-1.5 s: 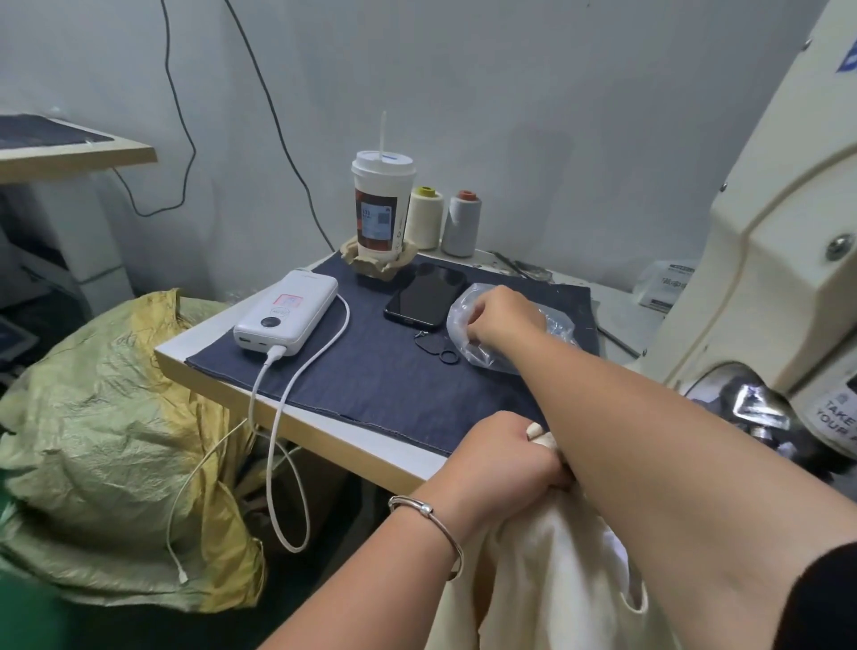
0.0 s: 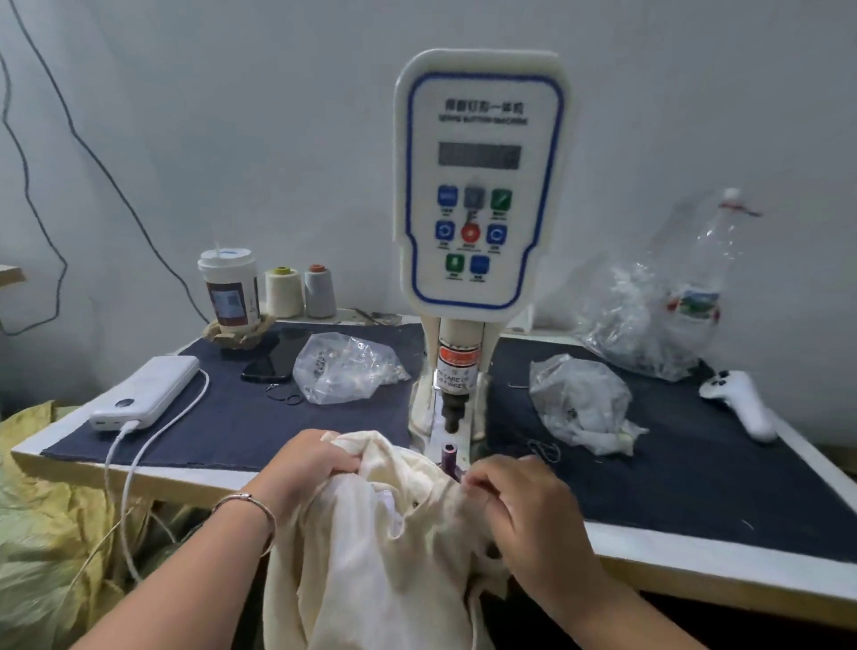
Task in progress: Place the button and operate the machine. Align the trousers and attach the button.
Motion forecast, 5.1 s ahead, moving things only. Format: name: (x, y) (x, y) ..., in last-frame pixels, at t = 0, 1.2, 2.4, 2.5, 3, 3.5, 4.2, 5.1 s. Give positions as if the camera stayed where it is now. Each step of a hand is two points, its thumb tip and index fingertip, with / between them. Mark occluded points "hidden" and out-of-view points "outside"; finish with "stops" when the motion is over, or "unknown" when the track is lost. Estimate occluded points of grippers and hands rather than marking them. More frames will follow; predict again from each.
cream trousers: (382, 550) (377, 562) (377, 583) (381, 598) outside (486, 612) (466, 563) (459, 556)
left hand: (360, 471)/(352, 462) (364, 470)/(359, 467) (351, 488)/(358, 484) (359, 520)/(367, 513) (468, 577)/(479, 572) (429, 561)/(436, 558) (426, 468)/(436, 471) (416, 456)/(416, 462)
right hand: (468, 488)/(472, 493) (577, 469)/(576, 476) (495, 469)/(496, 471) (488, 501)/(500, 446) outside (531, 535)/(509, 532) (503, 463)/(488, 471) (495, 456)/(482, 430)

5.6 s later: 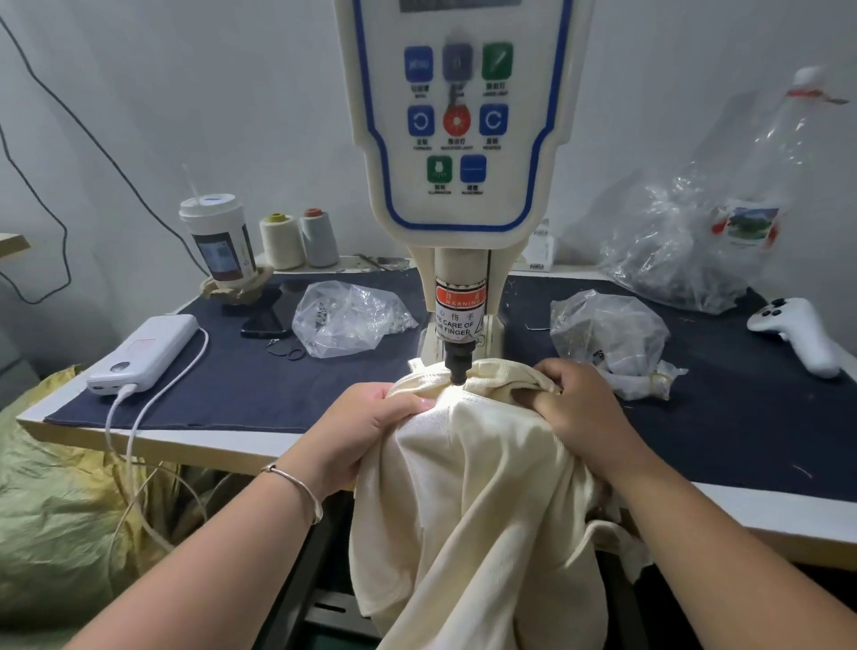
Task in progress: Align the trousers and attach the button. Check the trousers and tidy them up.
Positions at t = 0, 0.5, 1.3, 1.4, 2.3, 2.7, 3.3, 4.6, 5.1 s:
cream trousers: (475, 509) (470, 502) (465, 518) (467, 515) (465, 599) outside hidden hidden hidden
left hand: (437, 406)/(419, 410) (425, 413)/(398, 426) (424, 417)/(404, 428) (425, 415)/(402, 428) (405, 432)/(407, 445) (359, 536)/(389, 528) (767, 607)/(823, 643) unknown
right hand: (521, 393)/(523, 396) (524, 394)/(538, 394) (526, 394)/(538, 393) (521, 395)/(535, 394) (482, 432)/(476, 435) (562, 542)/(544, 512) outside/(847, 571) unknown

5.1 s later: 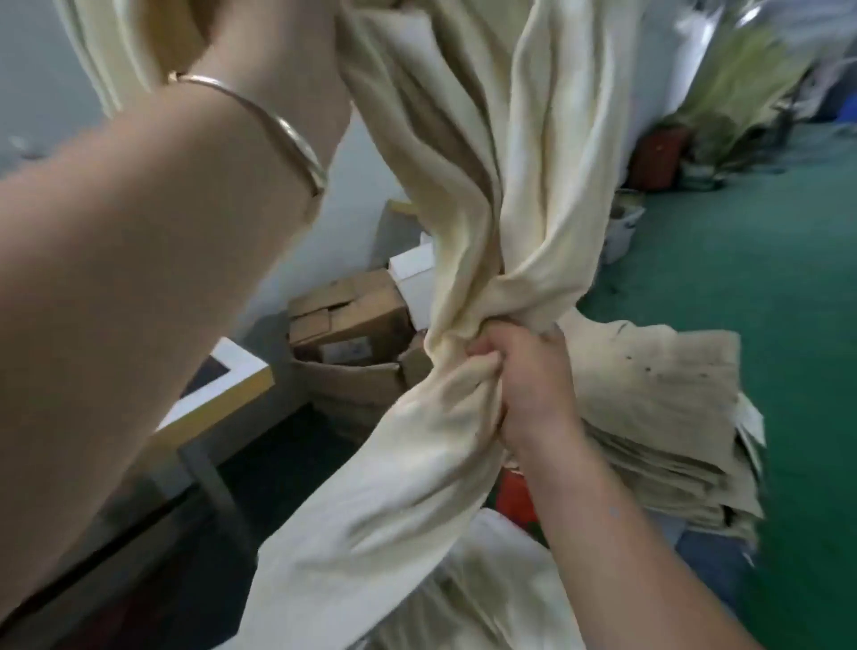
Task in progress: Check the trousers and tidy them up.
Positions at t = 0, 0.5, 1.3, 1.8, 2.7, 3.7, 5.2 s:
cream trousers: (482, 295) (564, 378) (449, 602) outside hidden hidden hidden
right hand: (471, 347)/(475, 332) (765, 485)/(677, 425) (477, 585)/(472, 568) outside/(124, 641) unknown

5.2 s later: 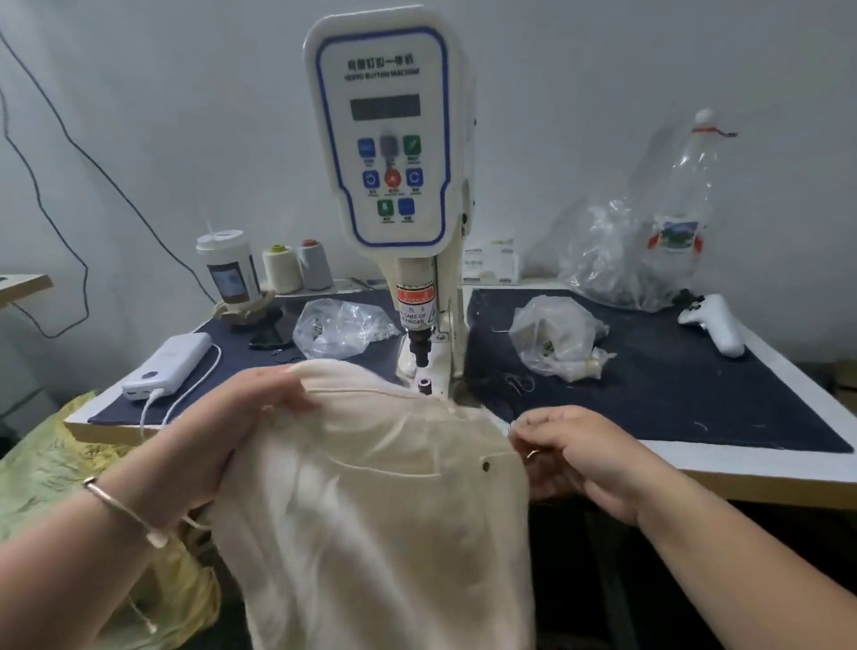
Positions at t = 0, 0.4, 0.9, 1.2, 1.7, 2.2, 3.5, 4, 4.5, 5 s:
cream trousers: (382, 509) (335, 425) (359, 417) (361, 413) (360, 393) (362, 388) (345, 437) (357, 415) (356, 410) (332, 437)
left hand: (318, 409)/(354, 399) (338, 374)/(344, 376) (344, 387)/(333, 395) (343, 389)/(339, 395) (347, 391)/(341, 394) (346, 390)/(338, 394) (343, 389)/(335, 395) (343, 390)/(337, 398) (344, 390)/(336, 395) (325, 396)/(325, 401)
right hand: (508, 432)/(508, 451) (558, 354)/(557, 360) (545, 349)/(547, 356) (542, 350)/(545, 353) (542, 344)/(544, 351) (557, 346)/(548, 341) (421, 372)/(413, 377) (417, 369)/(412, 371) (425, 372)/(419, 369) (458, 394)/(442, 393)

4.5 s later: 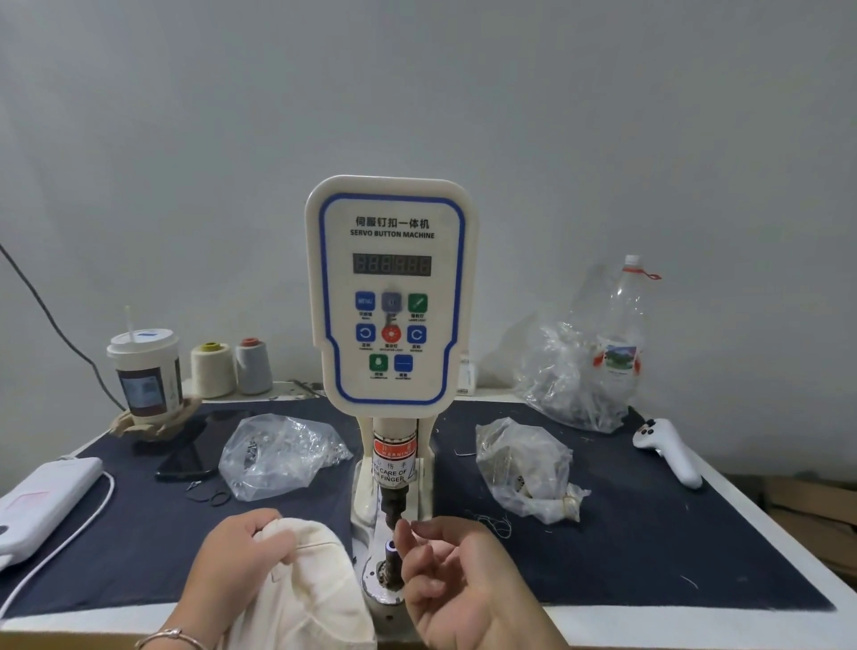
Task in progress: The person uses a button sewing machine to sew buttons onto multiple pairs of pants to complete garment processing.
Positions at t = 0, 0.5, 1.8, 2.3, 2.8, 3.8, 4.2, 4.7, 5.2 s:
cream trousers: (305, 592) outside (256, 619) (260, 616) (260, 611) (271, 612) (268, 612) stops
left hand: (286, 551)/(274, 559) (266, 580)/(264, 582) (239, 543)/(251, 547) (255, 538)/(256, 541) (262, 534)/(257, 539) (259, 532)/(275, 528) (257, 535)/(267, 535) (253, 536)/(266, 537) (249, 539)/(274, 533)
right hand: (400, 538)/(390, 531) (439, 565)/(420, 565) (261, 455)/(252, 456) (260, 469)/(263, 477) (266, 451)/(268, 457) (258, 458)/(246, 463) (262, 457)/(253, 465) (263, 461)/(244, 466) (272, 459)/(271, 464)

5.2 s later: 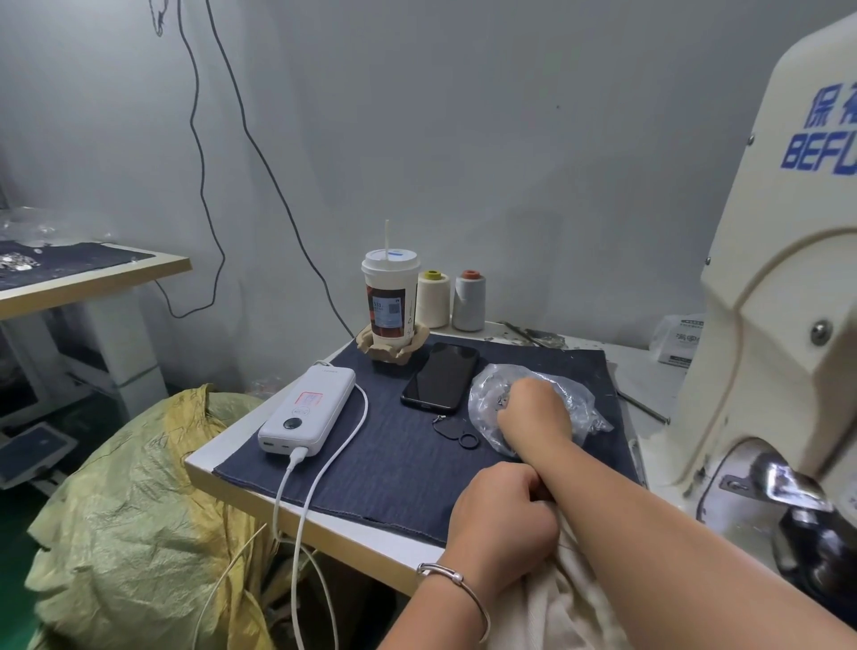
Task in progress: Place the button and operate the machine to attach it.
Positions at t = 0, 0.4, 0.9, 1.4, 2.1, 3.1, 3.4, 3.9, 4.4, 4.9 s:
cream trousers: (552, 606) (546, 604) outside outside outside hidden hidden outside outside outside
small metal button: hidden hidden hidden outside (809, 605) hidden hidden hidden hidden hidden
left hand: (532, 508)/(544, 504) (526, 504)/(534, 508) (538, 497)/(544, 491) (525, 518)/(550, 531) (521, 517)/(547, 528) outside outside outside outside outside
right hand: (516, 411)/(514, 415) (506, 397)/(503, 395) (519, 480)/(517, 489) outside (805, 612)/(817, 613) outside unknown

